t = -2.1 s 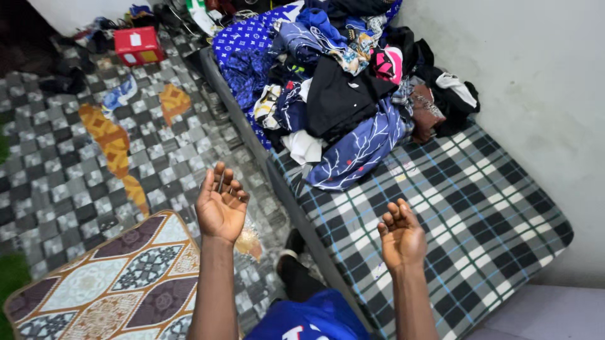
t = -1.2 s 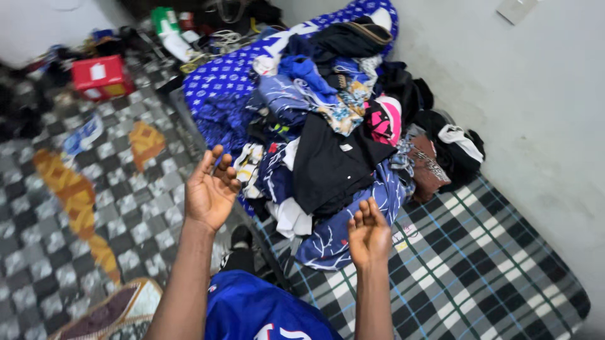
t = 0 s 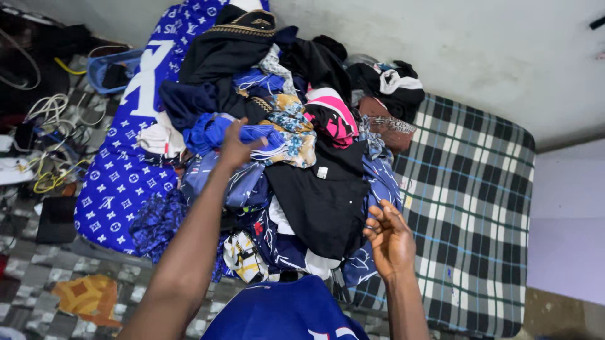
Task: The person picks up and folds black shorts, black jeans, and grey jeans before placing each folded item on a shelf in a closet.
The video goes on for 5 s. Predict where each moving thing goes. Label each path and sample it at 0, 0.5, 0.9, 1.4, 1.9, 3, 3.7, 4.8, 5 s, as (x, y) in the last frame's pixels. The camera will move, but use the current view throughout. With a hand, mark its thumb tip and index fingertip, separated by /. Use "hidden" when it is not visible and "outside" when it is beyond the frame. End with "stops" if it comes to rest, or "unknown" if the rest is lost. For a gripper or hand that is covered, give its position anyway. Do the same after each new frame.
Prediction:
black garment with white lettered band: (397, 87) (397, 87) (397, 87) (397, 87) (386, 93) (347, 270) outside outside outside
left hand: (260, 142)/(247, 127) (285, 179)/(270, 160) (297, 169)/(266, 150) (335, 189)/(320, 151) (329, 198)/(313, 170) (318, 236)/(334, 239) outside/(338, 312) outside outside
right hand: (390, 210)/(382, 202) (380, 195)/(375, 191) (379, 190)/(376, 189) (384, 162)/(383, 160) (380, 112)/(396, 99) (344, 265)/(337, 255) outside outside outside

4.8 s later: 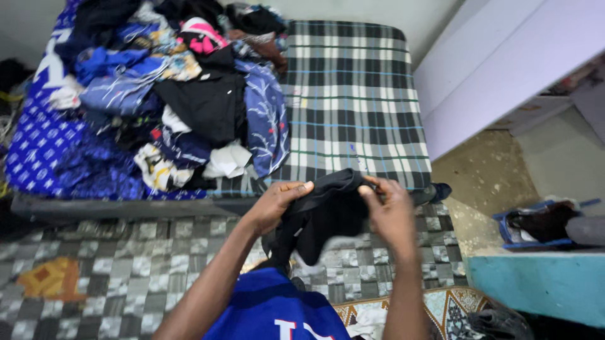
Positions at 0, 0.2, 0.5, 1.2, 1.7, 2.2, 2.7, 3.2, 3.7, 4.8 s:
black garment with white lettered band: (323, 210) (305, 200) (296, 166) (271, 119) (317, 82) (355, 88) (358, 116) (317, 130) (291, 129) (288, 114)
left hand: (309, 189)/(319, 198) (313, 176)/(324, 185) (296, 146)/(304, 153) (249, 116)/(254, 122) (309, 123)/(305, 123) (316, 95)/(331, 87) (294, 105)/(316, 102) (256, 116)/(281, 99) (258, 118)/(252, 109) (275, 100)/(280, 91)
right hand: (360, 190)/(365, 182) (327, 186)/(331, 176) (323, 171)/(321, 163) (323, 115)/(316, 119) (334, 84)/(314, 86) (413, 88)/(417, 75) (387, 118)/(384, 117) (362, 162)/(354, 155) (329, 124)/(316, 111) (308, 157)/(302, 154)

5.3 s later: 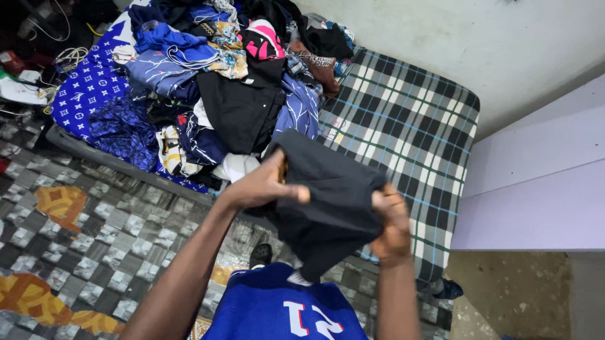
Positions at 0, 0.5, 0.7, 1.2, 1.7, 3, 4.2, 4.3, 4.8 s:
black garment with white lettered band: (323, 201) (340, 221) (316, 215) (315, 173) (319, 198) (416, 200) (344, 192) (342, 186) (306, 176)
left hand: (304, 191)/(304, 149) (316, 204)/(310, 218) (328, 184)/(320, 194) (291, 156)/(316, 155) (287, 164)/(311, 150) (298, 159)/(293, 146) (309, 140)/(306, 141) (307, 137)/(311, 136) (323, 140)/(333, 138)
right hand: (375, 198)/(365, 175) (471, 181)/(486, 174) (402, 203)/(402, 193) (353, 197)/(348, 187) (320, 228)/(316, 212) (547, 228)/(587, 216) (428, 236)/(429, 222) (427, 237)/(425, 226) (313, 197)/(329, 179)

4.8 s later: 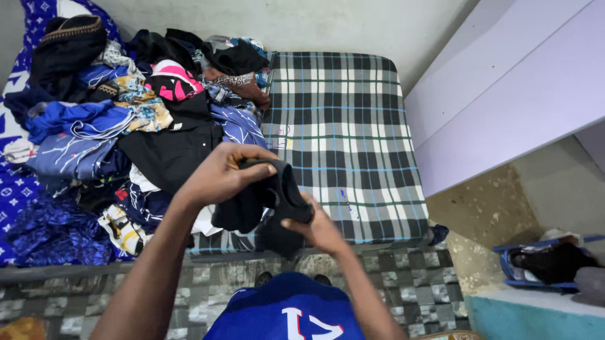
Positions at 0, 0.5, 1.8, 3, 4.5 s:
black garment with white lettered band: (272, 206) (276, 211) (368, 222) (354, 229) (328, 226)
left hand: (270, 170)/(278, 163) (235, 187)/(233, 195) (358, 206)/(365, 211) (345, 228)/(345, 224) (325, 209)/(321, 199)
right hand: (288, 220)/(295, 196) (339, 204)/(336, 193) (363, 248)/(358, 229) (381, 236)/(368, 214) (336, 225)/(336, 199)

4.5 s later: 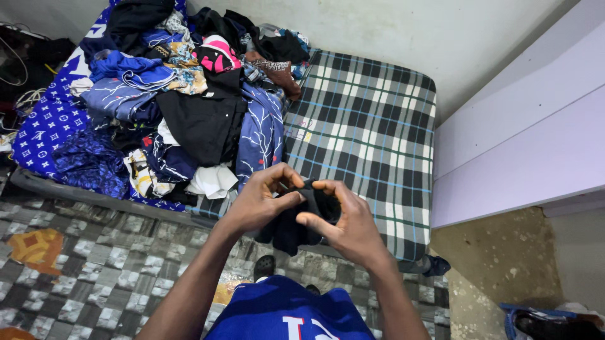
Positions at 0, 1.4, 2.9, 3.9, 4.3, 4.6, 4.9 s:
black garment with white lettered band: (298, 215) (347, 200) (354, 208) (318, 209) (320, 218) (322, 225) (328, 245)
left hand: (301, 199)/(301, 188) (298, 196)/(297, 186) (315, 190)/(337, 204) (300, 184)/(314, 188) (308, 195)/(318, 204) (317, 209)/(322, 196) (332, 223)/(342, 199)
right hand: (305, 216)/(314, 191) (410, 185)/(413, 163) (398, 176)/(393, 162) (349, 212)/(369, 178) (357, 226)/(379, 209) (339, 254)/(383, 229) (353, 267)/(387, 233)

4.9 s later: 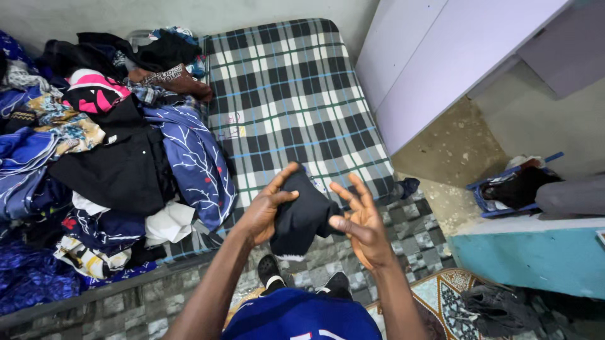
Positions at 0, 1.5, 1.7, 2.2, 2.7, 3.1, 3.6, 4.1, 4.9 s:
black garment with white lettered band: (302, 215) (589, 92) outside outside outside outside outside outside outside
left hand: (295, 194)/(294, 167) (551, 95)/(548, 103) (571, 70)/(574, 79) (600, 39)/(600, 48) outside outside outside outside outside
right hand: (332, 222)/(348, 174) (568, 126)/(571, 117) (591, 105)/(590, 101) outside/(603, 71) outside outside outside outside outside

